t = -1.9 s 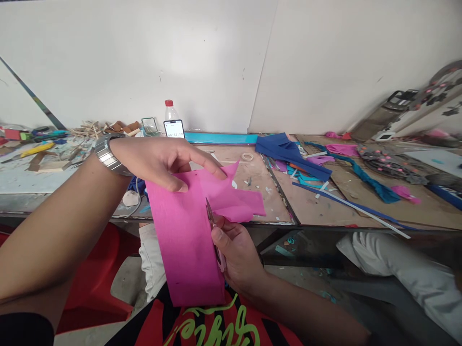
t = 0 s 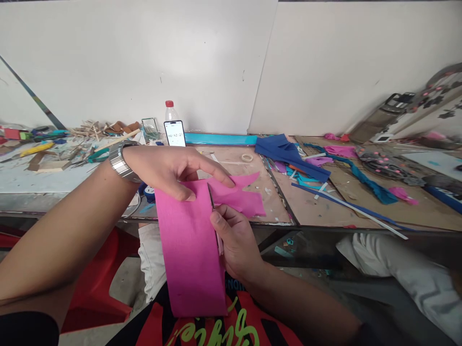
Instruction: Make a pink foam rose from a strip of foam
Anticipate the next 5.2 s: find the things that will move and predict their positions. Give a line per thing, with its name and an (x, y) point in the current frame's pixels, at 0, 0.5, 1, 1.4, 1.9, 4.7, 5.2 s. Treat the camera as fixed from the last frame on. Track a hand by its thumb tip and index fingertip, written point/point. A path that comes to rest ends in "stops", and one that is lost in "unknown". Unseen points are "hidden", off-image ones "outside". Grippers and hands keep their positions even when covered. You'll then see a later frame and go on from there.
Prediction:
pink foam strip: hidden (191, 255) (189, 255) (191, 239) (212, 175) (236, 144) (236, 144)
pink foam strip: hidden (237, 198) (237, 197) (238, 184) (187, 89) (192, 176) (195, 177)
small pink-handled snips: (214, 213) (214, 209) (215, 212) (215, 197) hidden (231, 159) (231, 159)
right hand: (211, 212)/(209, 221) (212, 206)/(210, 217) (213, 210)/(212, 220) (215, 213)/(211, 220) (236, 225)/(233, 210) unknown

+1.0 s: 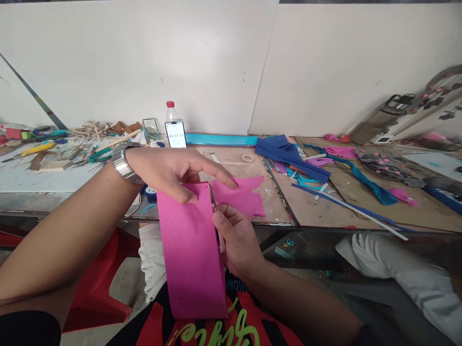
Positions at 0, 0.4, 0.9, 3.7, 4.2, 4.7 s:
pink foam strip: (192, 252) (193, 238) (218, 176) (235, 145) stops
pink foam strip: (238, 197) (239, 184) (189, 90) (192, 176) (195, 177) (205, 183)
small pink-handled snips: (216, 211) (215, 197) hidden (232, 159) stops
left hand: (194, 198)/(237, 189) (196, 184)/(233, 166) (179, 114)/(183, 87) (218, 199)/(214, 190) (218, 197)/(212, 192) (225, 177)/(222, 171)
right hand: (214, 210)/(212, 220) (216, 213)/(212, 219) (237, 224)/(234, 210) unknown

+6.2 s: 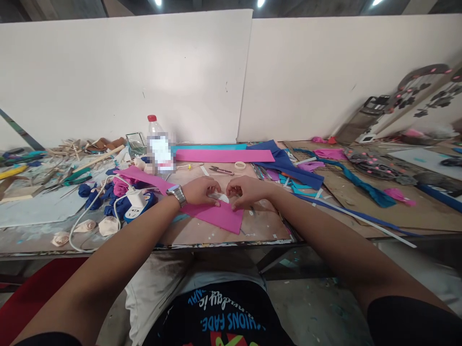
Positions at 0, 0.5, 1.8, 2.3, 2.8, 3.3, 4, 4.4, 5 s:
pink foam strip: (199, 210) (206, 201) (170, 187) (175, 189) (174, 185) (178, 186) stops
left hand: (220, 203)/(219, 193) (217, 192)/(217, 187) (224, 191)/(224, 187) (223, 202)/(226, 193) (219, 200)/(224, 195) (233, 214)/(233, 192) (231, 209)/(231, 194) (237, 206)/(230, 200) (239, 205)/(235, 196)
right hand: (232, 207)/(229, 196) (230, 193)/(228, 188) (232, 188)/(232, 187) (231, 185)/(233, 186) (231, 181)/(232, 182) (232, 182)/(232, 183) (231, 180)/(231, 182) (234, 185)/(234, 185) (237, 185)/(233, 185)

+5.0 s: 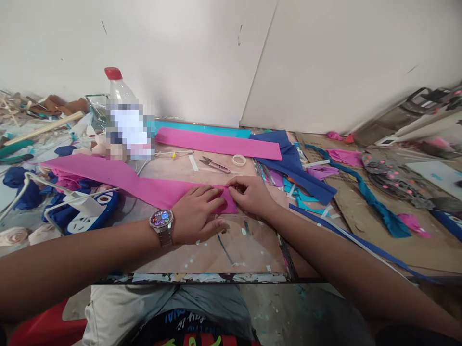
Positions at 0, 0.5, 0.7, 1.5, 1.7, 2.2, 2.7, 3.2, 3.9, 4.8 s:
left hand: (229, 225)/(225, 206) (227, 224)/(228, 199) (227, 227)/(228, 200) (227, 229)/(229, 204) (228, 227)/(225, 204) (226, 223)/(222, 198) (224, 222)/(223, 197) (225, 222)/(225, 199) stops
right hand: (231, 189)/(225, 188) (229, 192)/(223, 190) (229, 193)/(222, 191) (226, 195)/(219, 195) (226, 195)/(219, 196) (227, 197)/(219, 198) (229, 196)/(219, 196) (230, 195)/(219, 195) (229, 193)/(220, 192) (231, 192)/(220, 190)

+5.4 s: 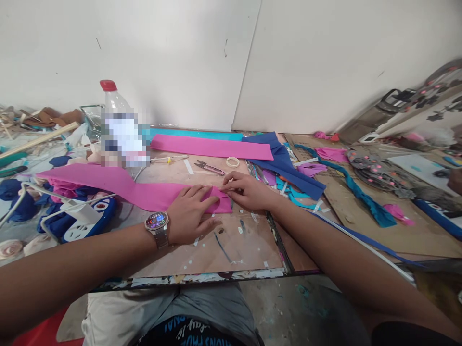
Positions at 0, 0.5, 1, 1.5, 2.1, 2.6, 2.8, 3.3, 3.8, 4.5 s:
right hand: (228, 192)/(219, 194) (238, 195)/(229, 203) (239, 196)/(232, 204) (239, 190)/(230, 196) (236, 193)/(225, 195) (233, 192)/(223, 195) (234, 193)/(221, 196) (234, 194)/(221, 193) (232, 192)/(219, 195) (233, 195)/(217, 197)

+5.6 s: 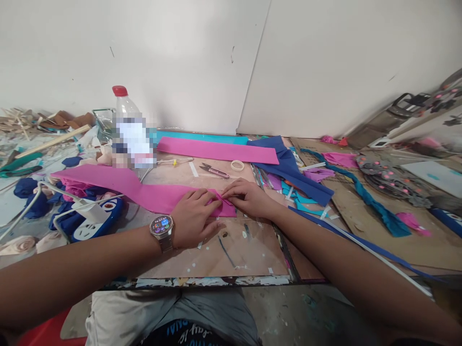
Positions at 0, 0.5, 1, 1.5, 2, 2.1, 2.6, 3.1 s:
right hand: (227, 197)/(221, 200) (227, 199)/(220, 201) (227, 199)/(220, 202) (226, 200)/(219, 202) (228, 200)/(219, 203) (232, 199)/(219, 203) (238, 202)/(218, 206) (239, 202)/(228, 213)

